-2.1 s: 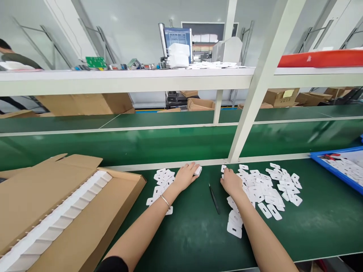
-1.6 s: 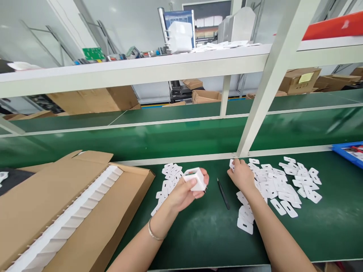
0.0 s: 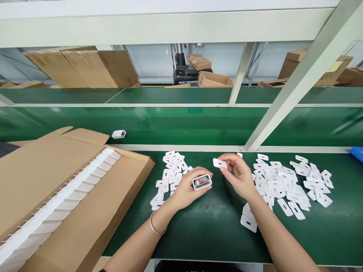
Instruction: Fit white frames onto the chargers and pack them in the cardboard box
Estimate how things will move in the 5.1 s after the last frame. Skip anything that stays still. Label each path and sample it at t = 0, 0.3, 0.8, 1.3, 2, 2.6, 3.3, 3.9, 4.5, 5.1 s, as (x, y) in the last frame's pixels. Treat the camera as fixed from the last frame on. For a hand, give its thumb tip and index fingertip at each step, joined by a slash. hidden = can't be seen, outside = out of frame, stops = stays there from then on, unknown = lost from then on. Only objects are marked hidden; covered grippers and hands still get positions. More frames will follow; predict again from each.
white charger: (201, 181) (203, 178) (201, 177) (201, 183) (207, 184) (203, 181) (204, 176) (205, 174) stops
white slotted frame: (220, 163) (205, 178) (201, 177) (197, 178) (207, 186) (203, 184) (206, 180) (206, 178) (204, 178) hidden
left hand: (212, 186)/(212, 177) (210, 187)/(213, 176) (203, 176)/(212, 172) (197, 175)/(214, 170) (209, 184)/(216, 169) (202, 181)/(204, 170) (202, 174)/(204, 168) (203, 177)/(201, 171) (196, 169)/(205, 168) (201, 177)/(202, 169)
right hand: (222, 167)/(221, 160) (208, 181)/(206, 173) (216, 168)/(212, 166) (216, 169)/(212, 170) (220, 167)/(218, 171) (206, 174)/(211, 184) (207, 171)/(206, 172) (208, 173)/(206, 171) (204, 176)/(203, 168) (203, 178)/(204, 170)

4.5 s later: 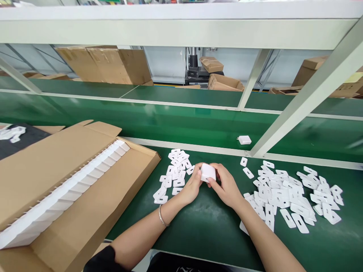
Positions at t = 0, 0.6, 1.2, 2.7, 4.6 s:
white slotted frame: (244, 162) (244, 162) (244, 162) (233, 163) hidden
left hand: (200, 169)/(208, 169) (205, 176)/(206, 169) (204, 164)/(204, 163) (71, 221)/(69, 211) (62, 211)/(61, 220)
right hand: (208, 177)/(207, 169) (207, 178)/(208, 171) (214, 173)/(213, 159) (230, 163)/(232, 162) unknown

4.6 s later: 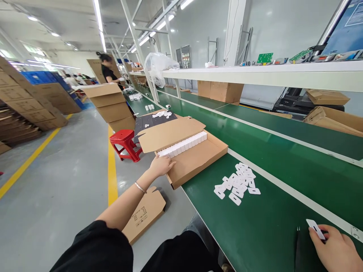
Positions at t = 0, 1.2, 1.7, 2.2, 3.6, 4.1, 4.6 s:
white charger: (168, 107) (168, 107) (168, 107) (168, 107) (168, 107) (240, 149) (269, 184)
white slotted frame: hidden (315, 230) (313, 229) (314, 229) (322, 230) (321, 235) (322, 236)
pile of white frames: (238, 183) (226, 172) (228, 169) (230, 167) (224, 167) (228, 169) (228, 169)
left hand: (174, 162)/(170, 166) (239, 177)/(245, 175) (236, 196)/(240, 184) (235, 172)/(235, 165) (245, 170)/(249, 168) (251, 155)/(246, 151) (285, 176)/(282, 186)

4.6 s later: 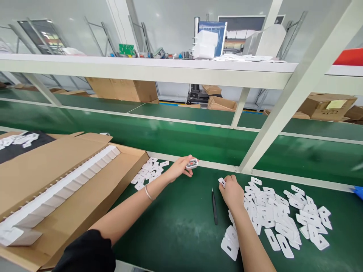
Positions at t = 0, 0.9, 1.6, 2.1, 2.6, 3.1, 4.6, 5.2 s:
white charger: (192, 164) (161, 180) (153, 175) (147, 172) (146, 172) (144, 171) (147, 172) (149, 172)
white slotted frame: (222, 181) (212, 175) (190, 191) stops
left hand: (192, 154)/(196, 161) (185, 183)/(197, 197) (185, 181)/(193, 191) (191, 191)/(195, 184) (189, 187)/(193, 180) (192, 189)/(199, 184) (187, 188)/(198, 188) (188, 187)/(197, 185)
right hand: (224, 182)/(225, 184) (211, 177)/(211, 172) (191, 195)/(187, 188) (195, 185)/(190, 181) (195, 183)/(193, 185) (198, 181)/(196, 186) (192, 187)/(194, 185) (189, 189)/(193, 185)

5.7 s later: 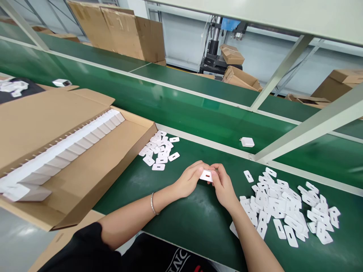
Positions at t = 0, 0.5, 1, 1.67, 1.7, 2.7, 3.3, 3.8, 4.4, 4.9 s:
white charger: (206, 175) (210, 177) (209, 173) (208, 169) (209, 169) (210, 171) (197, 154) (125, 150) (54, 169) (44, 179)
white slotted frame: (206, 176) (210, 179) (208, 175) (209, 169) (209, 169) (210, 171) hidden hidden hidden hidden
small bunch of white frames: (235, 228) (235, 228) (235, 228) (235, 228) (235, 228) (242, 166) (242, 169) (241, 172) (240, 168) (235, 166)
left hand: (204, 168)/(216, 172) (209, 172)/(214, 176) (204, 167)/(213, 168) (205, 161)/(209, 167) (205, 162)/(209, 167) (206, 164)/(208, 166) (204, 159)/(197, 146) (137, 149)/(132, 141) (68, 170)/(61, 167) (55, 176)/(55, 167)
right hand: (211, 170)/(209, 171) (212, 169)/(209, 172) (204, 175)/(208, 168) (237, 197)/(240, 178) (234, 203)/(238, 182) (237, 166)/(243, 159) (237, 164)/(239, 161) (233, 166)/(235, 163) (233, 164)/(237, 161) (231, 163)/(235, 160)

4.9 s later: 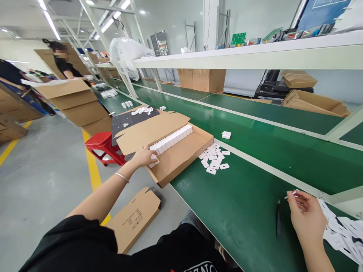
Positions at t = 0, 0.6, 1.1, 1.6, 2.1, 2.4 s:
white charger: (226, 135) (226, 135) (273, 151) (361, 172) (295, 165) (284, 166)
small bunch of white frames: (294, 195) (294, 197) (302, 200) (306, 198) (299, 195) (299, 196)
left hand: (157, 160)/(157, 155) (221, 152)/(223, 149) (263, 156)/(261, 148) (282, 182)/(280, 177) (266, 188)/(270, 179) (262, 189)/(265, 179)
right hand: (288, 192)/(293, 192) (285, 192)/(289, 192) (292, 197)/(290, 193) (294, 196)/(294, 193) (290, 195)/(290, 192) (294, 199)/(297, 196)

